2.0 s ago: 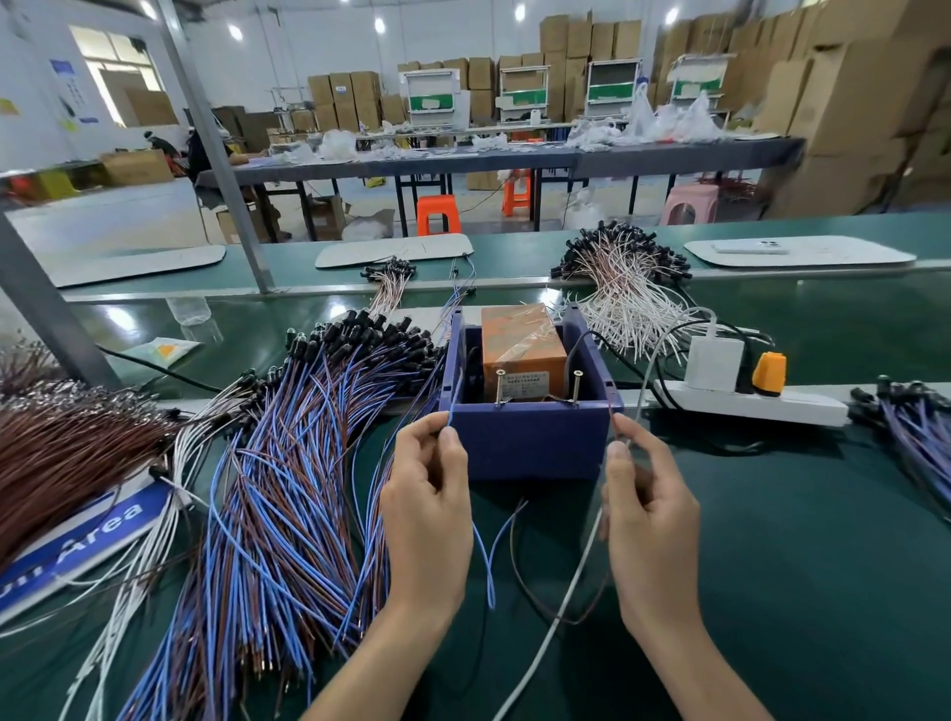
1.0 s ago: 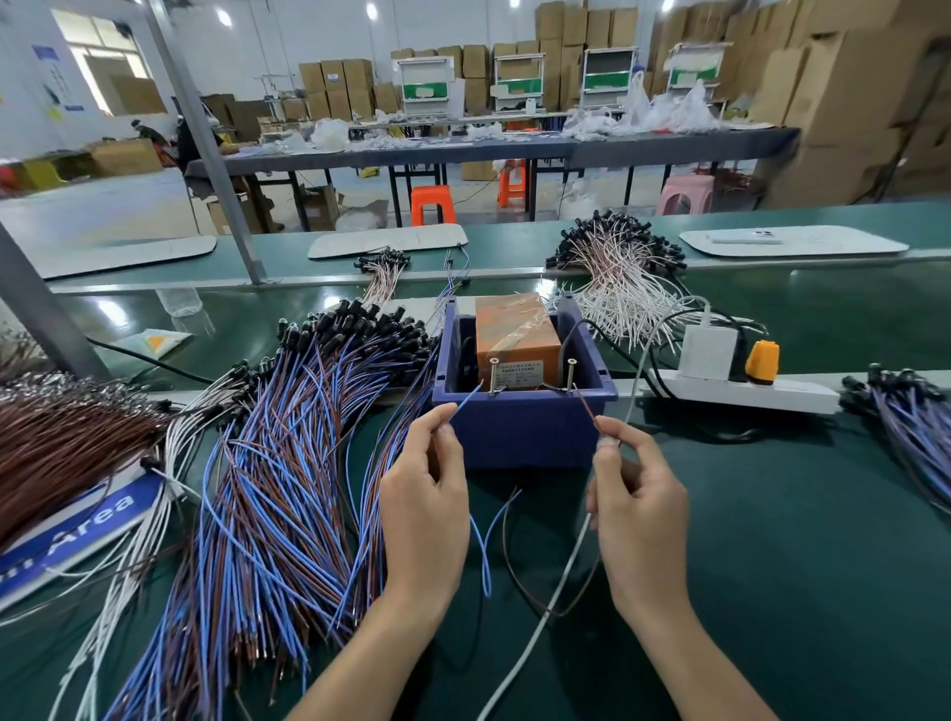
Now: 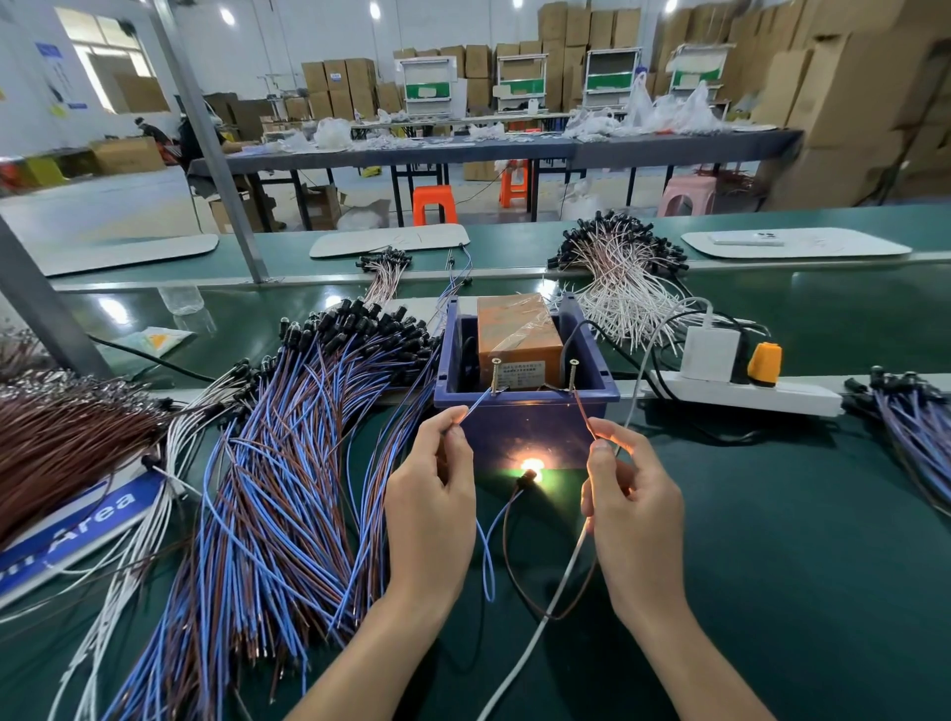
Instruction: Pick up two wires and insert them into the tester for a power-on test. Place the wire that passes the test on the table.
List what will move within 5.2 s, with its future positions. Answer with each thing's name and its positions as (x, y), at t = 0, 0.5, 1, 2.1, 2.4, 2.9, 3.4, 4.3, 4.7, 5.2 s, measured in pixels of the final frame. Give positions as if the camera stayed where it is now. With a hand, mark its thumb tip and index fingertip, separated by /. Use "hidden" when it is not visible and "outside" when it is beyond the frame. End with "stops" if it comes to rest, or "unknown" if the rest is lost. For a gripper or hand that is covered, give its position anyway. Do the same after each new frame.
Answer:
small bulb with blue and brown wires: (489, 578) (489, 579) (484, 580) (588, 606) (620, 594) (620, 531) (609, 503) outside outside hidden
left hand: (454, 433)/(468, 414) (454, 433)/(470, 414) (454, 419)/(460, 425) (558, 479)/(569, 491) (614, 553)/(614, 489) (602, 542)/(598, 544) (567, 496)/(571, 506) outside (911, 417)/(949, 397) (895, 482)/(930, 482)
right hand: (599, 442)/(584, 426) (600, 444)/(588, 426) (639, 429)/(635, 400) (588, 437)/(552, 427) (639, 423)/(602, 409) (724, 417)/(720, 408) (776, 452)/(783, 448) outside outside (921, 547)/(926, 502)

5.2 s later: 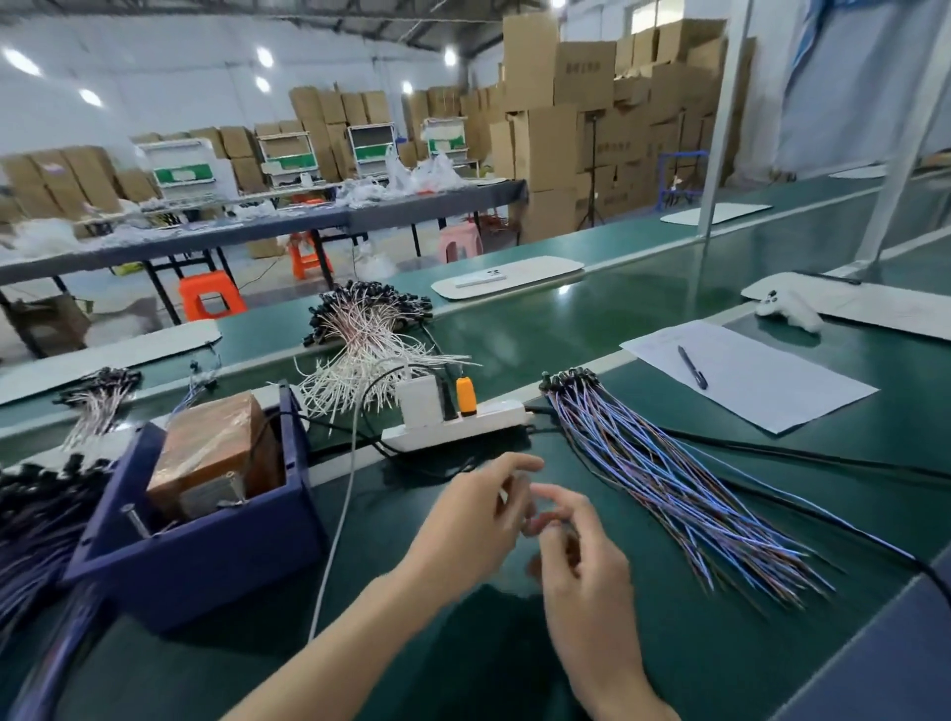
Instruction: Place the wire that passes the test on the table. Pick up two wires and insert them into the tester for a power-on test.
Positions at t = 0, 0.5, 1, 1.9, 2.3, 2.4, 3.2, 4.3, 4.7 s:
small bulb with blue and brown wires: hidden hidden hidden outside outside outside (92, 411) (211, 705) (237, 693)
left hand: (524, 477)/(546, 468) (180, 623)/(200, 594) outside outside outside outside (64, 307)/(93, 250) (159, 710)/(194, 706) (219, 635)/(247, 602)
right hand: (544, 526)/(522, 494) (179, 635)/(144, 616) (211, 634)/(158, 643) (221, 627)/(160, 642) (221, 624)/(159, 638) (222, 621)/(164, 634) (202, 589)/(138, 714) (261, 551)/(226, 545) (256, 551)/(260, 564)

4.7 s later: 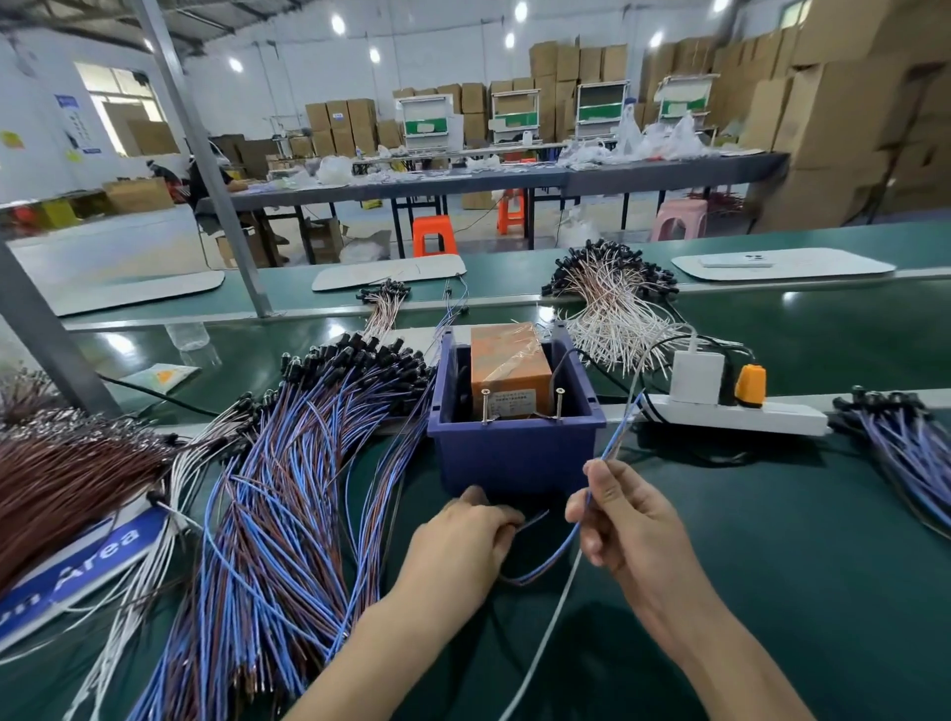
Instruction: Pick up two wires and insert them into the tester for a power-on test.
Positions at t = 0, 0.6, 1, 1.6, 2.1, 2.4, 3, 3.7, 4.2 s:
small bulb with blue and brown wires: (535, 574) (527, 590) (522, 622) (493, 589) (502, 581) (503, 584) (503, 590) stops
left hand: (511, 520)/(526, 503) (500, 483)/(520, 479) (527, 494)/(536, 491) (447, 455)/(455, 447) (422, 454)/(430, 421) (428, 455)/(430, 444) (436, 460)/(447, 439) (445, 461)/(455, 436) (446, 462)/(457, 437)
right hand: (587, 466)/(579, 477) (562, 478)/(563, 498) (518, 513)/(526, 526) (567, 480)/(563, 445) (604, 469)/(655, 418) (602, 469)/(607, 437) (597, 478)/(585, 452) (594, 483)/(581, 459) (597, 483)/(581, 459)

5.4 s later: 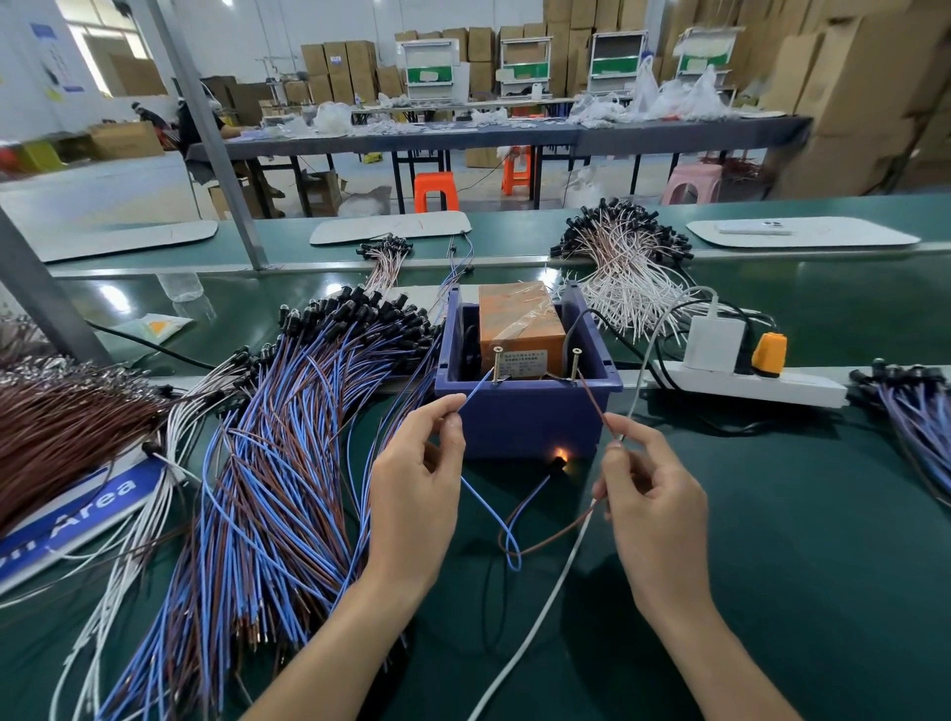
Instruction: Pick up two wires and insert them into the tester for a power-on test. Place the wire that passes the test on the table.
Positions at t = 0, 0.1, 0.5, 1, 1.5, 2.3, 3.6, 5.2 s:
small bulb with blue and brown wires: (513, 556) (516, 556) (551, 532) outside outside hidden hidden hidden
left hand: (453, 420)/(462, 398) (450, 417)/(461, 401) (619, 330)/(638, 327) (899, 416)/outside outside (857, 501)/(928, 459) (288, 327)/(279, 325) (460, 334)/(480, 347)
right hand: (611, 447)/(601, 419) (620, 440)/(613, 411) (612, 394)/(581, 380) outside outside (931, 524)/(920, 488) (552, 467)/(529, 467) (565, 480)/(548, 405)

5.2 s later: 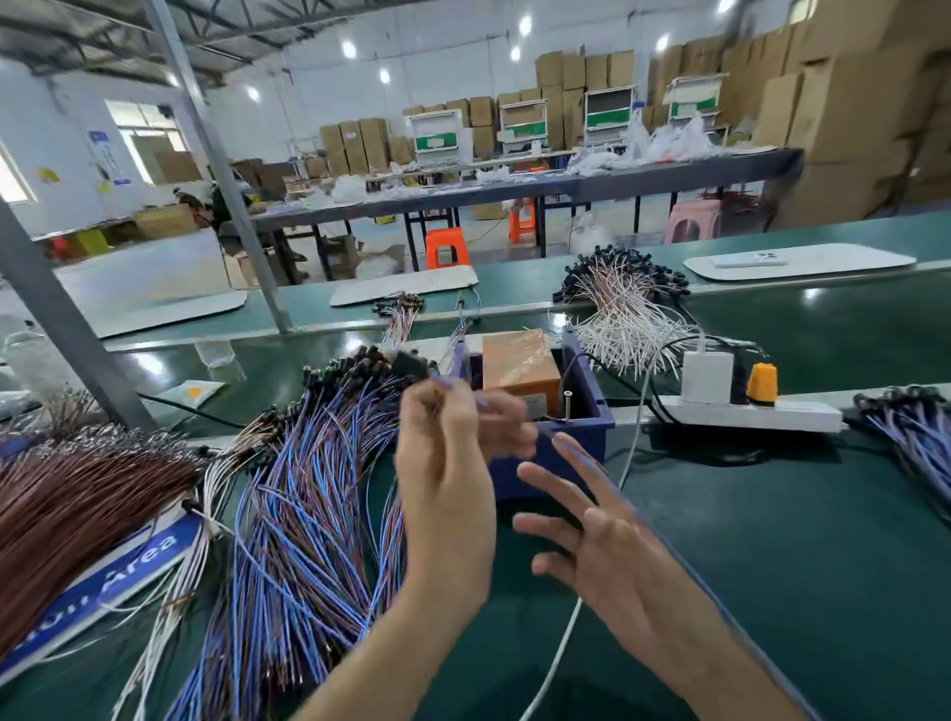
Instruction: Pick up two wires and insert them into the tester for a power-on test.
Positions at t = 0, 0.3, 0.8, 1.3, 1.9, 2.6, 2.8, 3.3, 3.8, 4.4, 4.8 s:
small bulb with blue and brown wires: (602, 476) (568, 520) (549, 597) (531, 621) (526, 627) (543, 622) (546, 619) (547, 615) (543, 617) (544, 618) (543, 608)
left hand: (453, 387)/(472, 397) (447, 459)/(457, 463) (533, 519)/(539, 508) (515, 497)/(536, 495) (530, 497)/(539, 510) (460, 463)/(470, 456) (456, 458)/(467, 453) (459, 454)/(469, 451) (470, 462)/(481, 460) (472, 462)/(484, 463) (462, 456)/(471, 463)
right hand: (555, 513)/(543, 445) (681, 468)/(639, 471) (594, 482)/(580, 459) (554, 507)/(545, 494) (536, 515)/(538, 520) (608, 480)/(600, 458) (615, 479)/(613, 452) (612, 476)/(605, 455) (604, 475)/(600, 455) (600, 475)/(595, 457) (623, 469)/(622, 447)

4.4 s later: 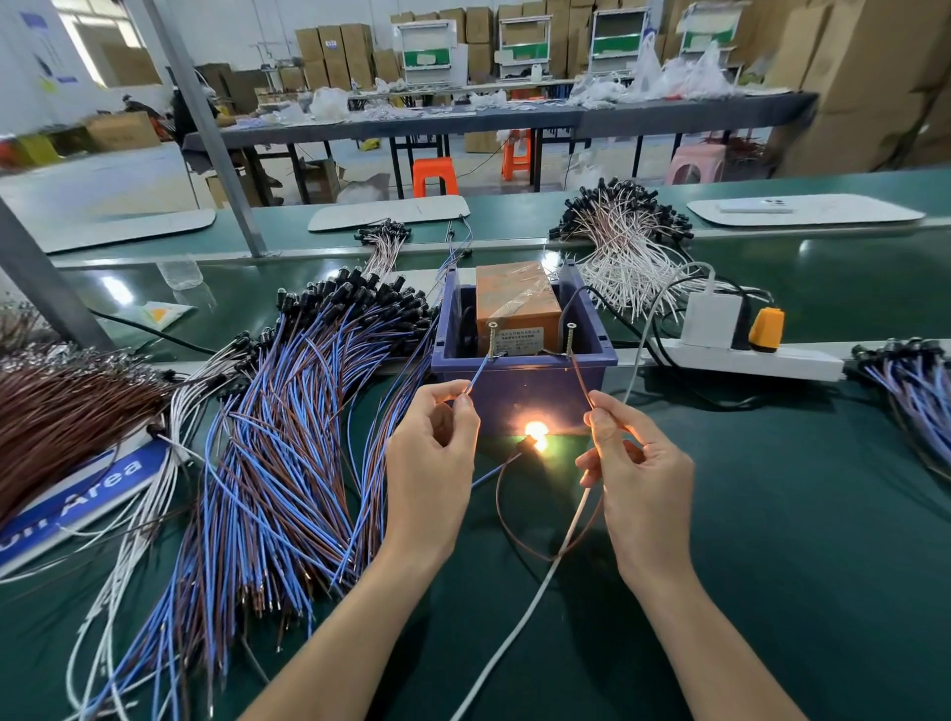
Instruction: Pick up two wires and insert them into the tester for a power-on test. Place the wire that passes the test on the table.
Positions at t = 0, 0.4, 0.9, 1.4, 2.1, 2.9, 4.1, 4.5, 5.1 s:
small bulb with blue and brown wires: (532, 551) (532, 543) (558, 521) (662, 476) outside hidden hidden hidden hidden
small bulb with blue and brown wires: hidden hidden hidden hidden hidden hidden hidden (270, 347) (562, 363)
left hand: (463, 394)/(476, 396) (453, 387)/(463, 394) (604, 320)/(594, 332) (619, 431)/(631, 458) (862, 276)/(903, 256) (791, 415)/(822, 426) (314, 320)/(311, 321) (275, 180)/(273, 183) (465, 282)/(480, 289)
right hand: (598, 413)/(595, 394) (624, 407)/(626, 385) (612, 374)/(599, 357) (758, 329)/(752, 301) outside (821, 458)/(792, 449) (545, 445)/(520, 445) (546, 449)/(521, 447) (582, 421)/(544, 384)

